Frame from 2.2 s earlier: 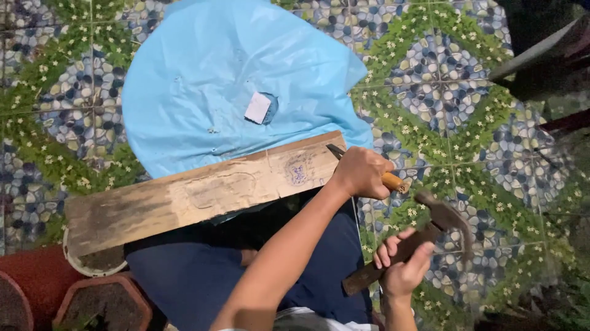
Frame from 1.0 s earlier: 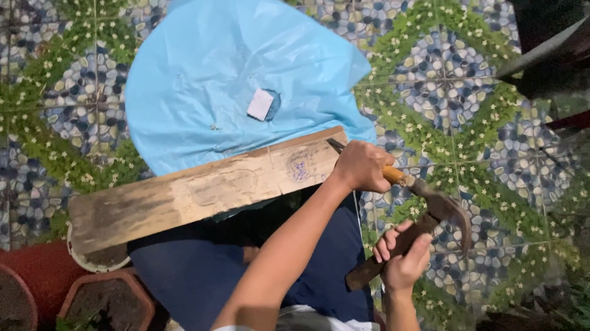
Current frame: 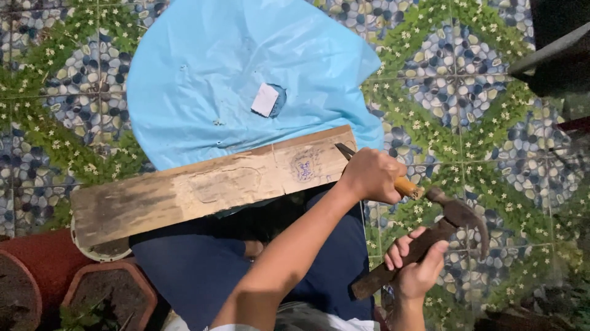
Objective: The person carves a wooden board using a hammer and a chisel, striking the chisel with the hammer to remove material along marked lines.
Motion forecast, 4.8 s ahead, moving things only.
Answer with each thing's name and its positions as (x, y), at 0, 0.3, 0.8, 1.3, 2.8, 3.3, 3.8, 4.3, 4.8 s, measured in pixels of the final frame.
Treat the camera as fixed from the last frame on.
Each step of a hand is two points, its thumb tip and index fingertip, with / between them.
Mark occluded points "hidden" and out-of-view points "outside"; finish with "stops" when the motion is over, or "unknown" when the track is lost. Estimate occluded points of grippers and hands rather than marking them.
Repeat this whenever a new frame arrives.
left hand: (391, 189)/(383, 184) (389, 188)/(382, 182) (388, 186)/(379, 181) (387, 182)/(378, 175) (385, 178)/(375, 170) (376, 174)/(371, 165) (382, 181)/(374, 176) (378, 179)/(370, 169) (378, 175)/(370, 167)
right hand: (443, 242)/(412, 237) (451, 245)/(419, 236) (435, 246)/(405, 239) (432, 242)/(402, 238) (432, 235)/(403, 232) (424, 235)/(396, 231) (435, 241)/(404, 235) (432, 237)/(400, 232) (427, 234)/(397, 231)

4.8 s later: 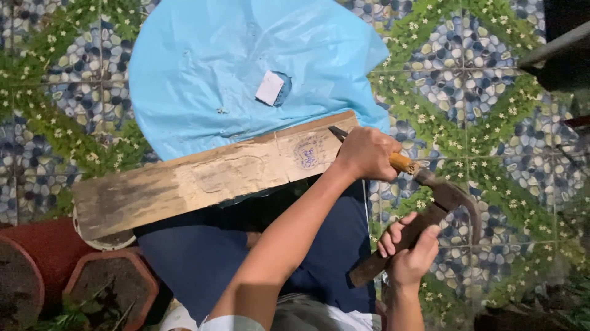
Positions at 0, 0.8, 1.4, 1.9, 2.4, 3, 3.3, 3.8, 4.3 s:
left hand: (385, 167)/(376, 158) (379, 162)/(373, 154) (387, 178)/(381, 173) (383, 172)/(377, 168) stops
right hand: (433, 226)/(402, 223) (420, 225)/(392, 221) (435, 236)/(403, 231) (436, 237)/(403, 230) (436, 234)/(403, 227) (439, 237)/(406, 228) stops

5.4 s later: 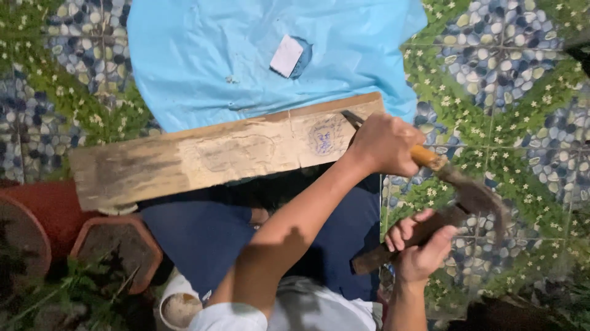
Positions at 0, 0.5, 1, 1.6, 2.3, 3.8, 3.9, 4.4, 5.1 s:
left hand: (408, 160)/(398, 153) (403, 158)/(395, 150) (404, 154)/(397, 150) (402, 159)/(394, 153) (410, 150)/(398, 144) (403, 150)/(394, 146) stops
right hand: (450, 229)/(416, 220) (448, 225)/(414, 216) (451, 227)/(416, 218) (464, 234)/(427, 223) (469, 231)/(431, 217) (453, 219)/(416, 210) (463, 233)/(427, 218) (459, 229)/(423, 218) (448, 214)/(413, 209)

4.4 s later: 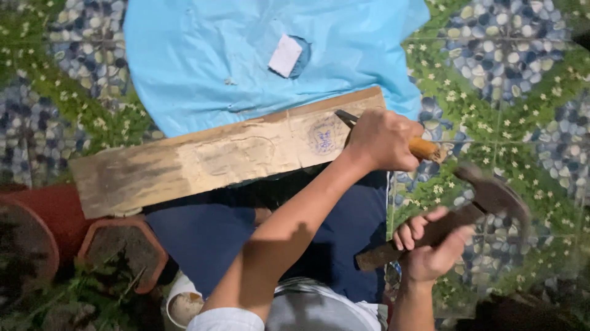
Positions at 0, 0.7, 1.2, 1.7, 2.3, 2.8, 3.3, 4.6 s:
right hand: (467, 231)/(429, 219) (455, 215)/(419, 210) (446, 213)/(411, 208) (453, 217)/(416, 211) (463, 230)/(425, 216) (460, 229)/(423, 216) (458, 226)/(421, 215) (480, 234)/(441, 222)

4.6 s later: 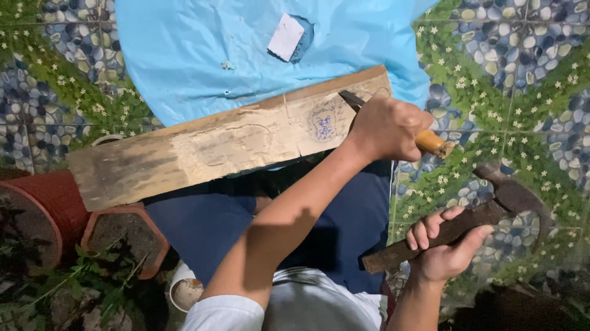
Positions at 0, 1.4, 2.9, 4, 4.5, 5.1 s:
left hand: (410, 141)/(403, 136) (445, 137)/(423, 132) (423, 147)/(409, 152) (432, 125)/(410, 134) (437, 132)/(410, 133) (429, 130)/(407, 130)
right hand: (488, 231)/(447, 217) (487, 230)/(447, 216) (481, 217)/(441, 207) (464, 225)/(423, 214) (462, 217)/(418, 206) (464, 227)/(425, 208)

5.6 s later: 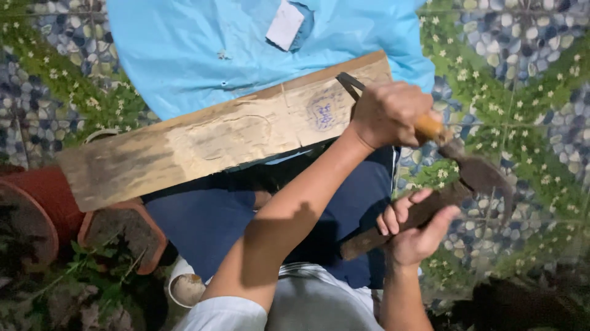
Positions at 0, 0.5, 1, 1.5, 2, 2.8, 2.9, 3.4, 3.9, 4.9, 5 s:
left hand: (434, 119)/(414, 121) (414, 133)/(410, 120) (410, 135)/(399, 123) (429, 121)/(411, 114) (443, 122)/(419, 120) (433, 133)/(403, 119) (432, 129)/(405, 120) (439, 124)/(412, 119) (422, 120)/(405, 117) (427, 122)/(404, 112) (424, 140)/(407, 110)
right hand: (457, 216)/(417, 199) (483, 219)/(441, 204) (490, 223)/(446, 205) (481, 227)/(437, 210) (488, 230)/(442, 209) (461, 218)/(421, 203) (462, 217)/(422, 202) (465, 218)/(427, 200) (460, 220)/(421, 200) (453, 213)/(416, 200) (445, 204)/(407, 197)

